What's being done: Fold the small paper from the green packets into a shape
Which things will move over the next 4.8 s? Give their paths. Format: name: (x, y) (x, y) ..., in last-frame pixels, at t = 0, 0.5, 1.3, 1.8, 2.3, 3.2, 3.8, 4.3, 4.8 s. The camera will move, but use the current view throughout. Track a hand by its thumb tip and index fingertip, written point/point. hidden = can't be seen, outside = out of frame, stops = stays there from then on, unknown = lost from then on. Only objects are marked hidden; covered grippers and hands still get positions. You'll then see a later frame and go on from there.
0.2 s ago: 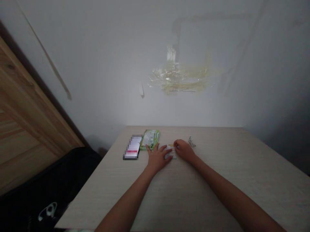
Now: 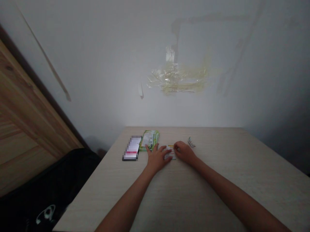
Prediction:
right hand: (177, 149)/(175, 149) (180, 158)/(177, 157) (179, 158)/(177, 158) (178, 150)/(176, 150) (176, 145)/(175, 144) (177, 157)/(173, 151) (177, 156)/(173, 151) (174, 159)/(173, 156) (174, 154)/(172, 154)

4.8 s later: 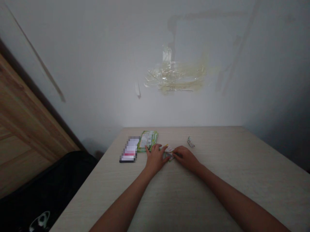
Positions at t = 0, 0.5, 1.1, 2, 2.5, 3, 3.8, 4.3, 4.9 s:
left hand: (169, 157)/(167, 147) (168, 157)/(163, 148) (167, 157)/(169, 153) (170, 158)/(171, 155) (169, 152)/(169, 148) (167, 153)/(169, 149) (168, 155)/(171, 153) stops
right hand: (174, 155)/(172, 154) (175, 154)/(169, 149) (177, 152)/(176, 149) (176, 158)/(173, 154) (177, 152)/(176, 148) (177, 154)/(174, 147) (175, 155)/(174, 153) stops

